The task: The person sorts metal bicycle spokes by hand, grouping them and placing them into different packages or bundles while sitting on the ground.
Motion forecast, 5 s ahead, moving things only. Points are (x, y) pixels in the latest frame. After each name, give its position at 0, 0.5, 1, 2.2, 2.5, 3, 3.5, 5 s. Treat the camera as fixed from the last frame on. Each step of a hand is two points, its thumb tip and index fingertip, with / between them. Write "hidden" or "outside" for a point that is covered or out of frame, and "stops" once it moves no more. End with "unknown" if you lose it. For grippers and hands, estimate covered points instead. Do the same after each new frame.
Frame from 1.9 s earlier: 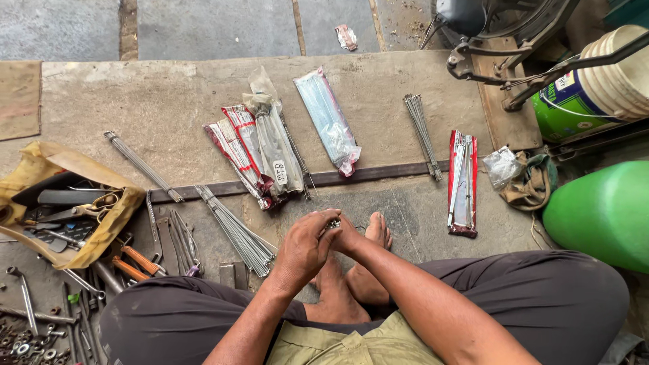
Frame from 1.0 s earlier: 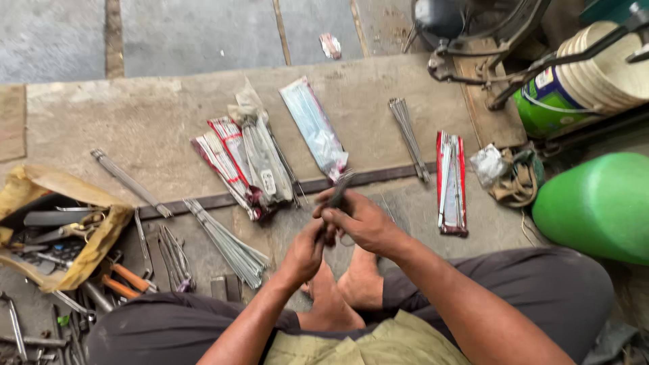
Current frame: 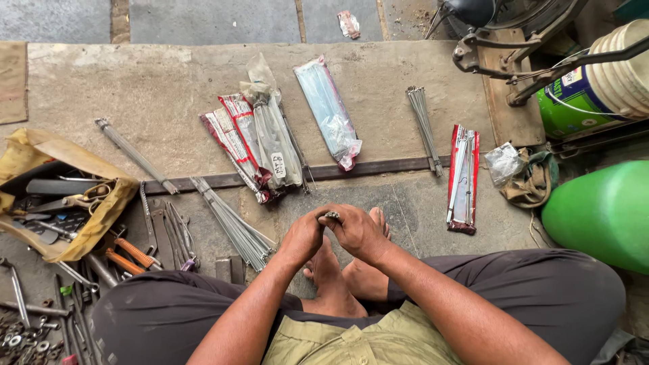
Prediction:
bundle of metal spokes: (330, 219) (333, 222) (343, 252) (335, 243) (328, 219) (326, 220) (325, 218) (328, 225)
left hand: (321, 222)/(333, 212) (336, 237)/(335, 243) (351, 259)/(349, 270) (342, 253)/(334, 263) (326, 226)/(326, 226) (315, 220)/(325, 207) (318, 219)/(324, 210) (320, 223)/(329, 208)
right hand: (323, 221)/(320, 214) (329, 199)/(328, 207) (335, 208)/(335, 223) (331, 209)/(330, 221) (322, 218)/(323, 213) (317, 221)/(317, 207) (316, 219)/(314, 210) (311, 229)/(315, 217)

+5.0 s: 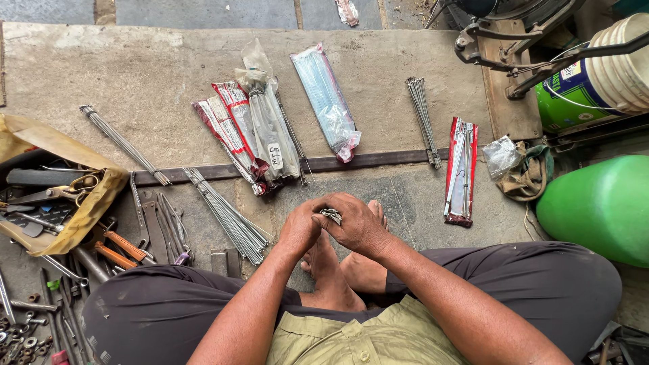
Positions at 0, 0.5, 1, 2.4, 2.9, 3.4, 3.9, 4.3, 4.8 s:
bundle of metal spokes: (329, 216) (331, 216) (332, 216) (353, 247) (349, 229) (344, 237) (337, 235) (334, 237) (326, 226)
left hand: (320, 214)/(329, 199) (321, 215)/(323, 212) (323, 209)/(322, 210) (358, 233)/(368, 248) (356, 228)/(361, 238) (343, 224)/(364, 233) (343, 221)/(351, 236) (338, 222)/(347, 232) (328, 218)/(334, 231)
right hand: (313, 220)/(316, 207) (307, 211)/(321, 209) (310, 206)/(316, 213) (335, 182)/(335, 200) (348, 187)/(335, 179) (338, 189)/(332, 184) (335, 188)/(329, 185) (334, 189)/(325, 188) (335, 187)/(340, 157)

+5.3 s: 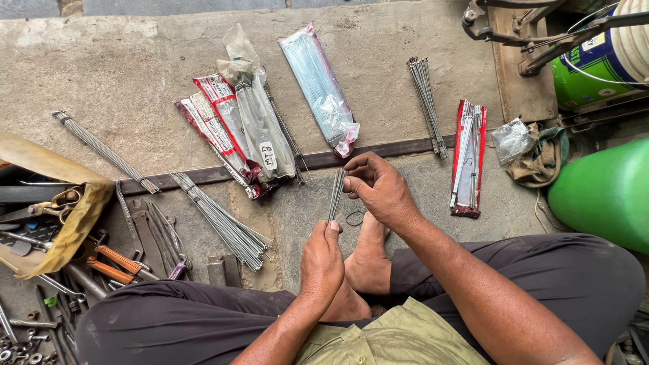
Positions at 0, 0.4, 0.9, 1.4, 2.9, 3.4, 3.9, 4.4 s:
bundle of metal spokes: (331, 231) (326, 242) (309, 226) (318, 233) (340, 213) (339, 211) (331, 211) (318, 223)
single metal spoke: hidden (335, 223) (366, 231) (407, 186) (406, 181) stops
single metal spoke: hidden hidden hidden hidden hidden hidden (347, 201) (369, 187)
left hand: (331, 223)/(336, 232) (329, 222)/(333, 233) (311, 210)/(315, 215) (327, 216)/(332, 222) (341, 211)/(351, 221) (341, 211)/(345, 222) (336, 210)/(340, 226) (314, 205)/(323, 216)
right hand: (347, 180)/(348, 170) (354, 178)/(353, 171) (379, 162)/(377, 162) (409, 143)/(408, 142) (369, 164)/(358, 155) (364, 158)/(362, 163) (364, 163)/(359, 169) (383, 162)/(381, 163)

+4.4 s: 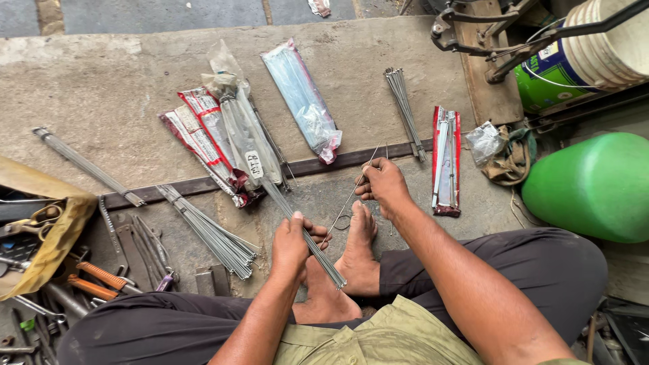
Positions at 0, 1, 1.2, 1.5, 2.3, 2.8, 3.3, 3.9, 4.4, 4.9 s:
bundle of metal spokes: (303, 231) (314, 244) (308, 244) (311, 243) (318, 233) (321, 235) (317, 233) (316, 237) (315, 240) (312, 240)
single metal spoke: (352, 193) (396, 184) (390, 187) stops
left hand: (298, 213)/(308, 224) (313, 218)/(322, 232) (310, 220)/(320, 234) (315, 220)/(325, 234) (326, 219)/(337, 230) (328, 220)/(342, 226) (328, 219)/(336, 224) (330, 221)/(331, 226) (327, 221)/(329, 225) (315, 218)/(318, 219)
right hand: (364, 168)/(363, 169) (396, 159)/(396, 160) (389, 167)/(392, 167) (384, 163)/(388, 158) (339, 172)/(333, 168) (343, 169)/(345, 166) (346, 168)/(347, 169) (351, 169)/(350, 173) (352, 171)/(347, 177) (336, 191)/(336, 194)

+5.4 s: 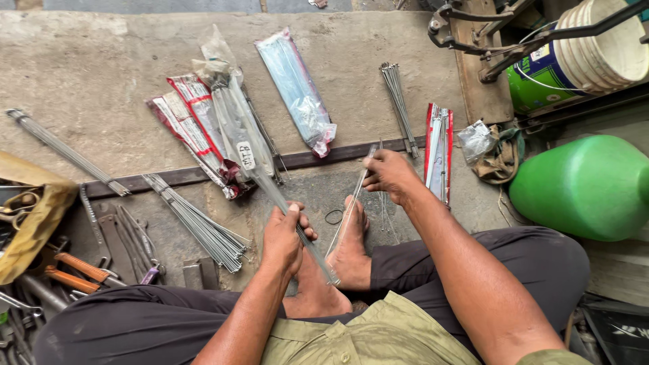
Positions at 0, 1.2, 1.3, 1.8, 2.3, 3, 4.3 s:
bundle of metal spokes: (297, 227) (311, 210) (309, 209) (309, 212) (307, 214) (305, 217) (309, 209)
single metal spoke: (349, 205) (398, 182) stops
left hand: (294, 204)/(299, 206) (310, 211)/(314, 196) (309, 212)/(314, 197) (311, 213)/(310, 203) (307, 212)/(307, 206) (306, 221)/(311, 212) (304, 213)/(308, 207)
right hand: (365, 160)/(364, 161) (304, 216)/(299, 200) (305, 216)/(300, 200) (302, 222)/(299, 204) (305, 221)/(296, 200) (309, 211)/(299, 217) (320, 207)/(298, 199)

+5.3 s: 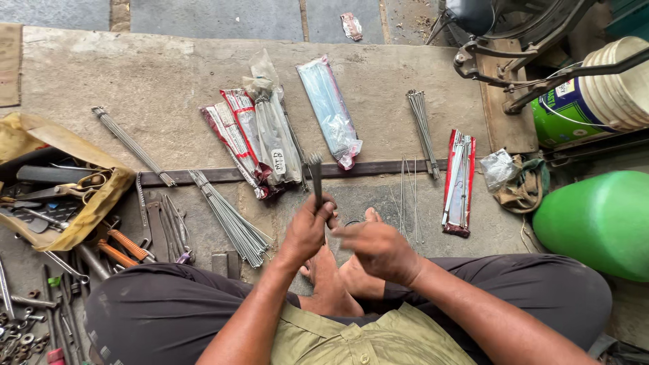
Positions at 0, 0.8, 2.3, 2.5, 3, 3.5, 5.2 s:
bundle of metal spokes: (318, 201) (332, 220) (325, 219) (325, 216) (326, 216) (331, 221) (323, 226)
left hand: (331, 206)/(334, 206) (320, 227)/(330, 215) (317, 221)/(328, 210) (319, 219)/(326, 212) (316, 222)/(326, 210) (315, 226)/(324, 218) (309, 204)/(319, 191)
right hand: (350, 241)/(343, 234) (326, 227)/(323, 216) (337, 215)/(329, 209) (336, 214)/(331, 207) (325, 231)/(324, 202) (328, 224)/(314, 215) (319, 217)/(307, 209)

